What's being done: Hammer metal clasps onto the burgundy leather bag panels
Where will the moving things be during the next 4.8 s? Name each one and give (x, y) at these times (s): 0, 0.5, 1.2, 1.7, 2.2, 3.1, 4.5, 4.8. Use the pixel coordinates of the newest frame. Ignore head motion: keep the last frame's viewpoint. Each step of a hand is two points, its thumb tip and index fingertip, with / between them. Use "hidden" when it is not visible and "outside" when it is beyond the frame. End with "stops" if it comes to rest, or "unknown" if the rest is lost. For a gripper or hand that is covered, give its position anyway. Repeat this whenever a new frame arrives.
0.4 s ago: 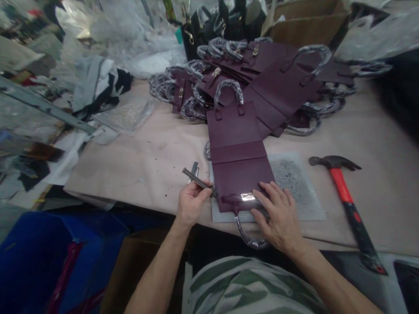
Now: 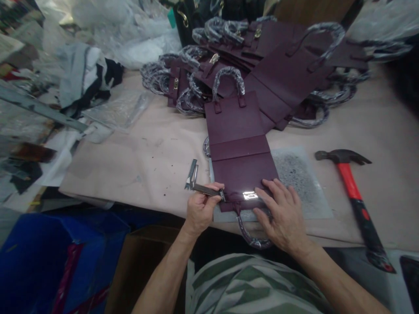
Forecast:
steel punch tool: (209, 191) (210, 191) (211, 191) (217, 196) (216, 195) (212, 187) stops
red and black claw hammer: (354, 196) (354, 196) (354, 196) (356, 195) (348, 202) (341, 197) stops
left hand: (218, 195)/(218, 190) (220, 195)/(220, 191) (221, 197)/(221, 192) (225, 200)/(226, 197) (225, 200)/(226, 196) (221, 195)/(224, 191) stops
right hand: (257, 206)/(256, 191) (258, 207)/(255, 190) (336, 194)/(344, 184) (340, 191)/(353, 188) (333, 189)/(347, 181) (238, 218)/(229, 208) stops

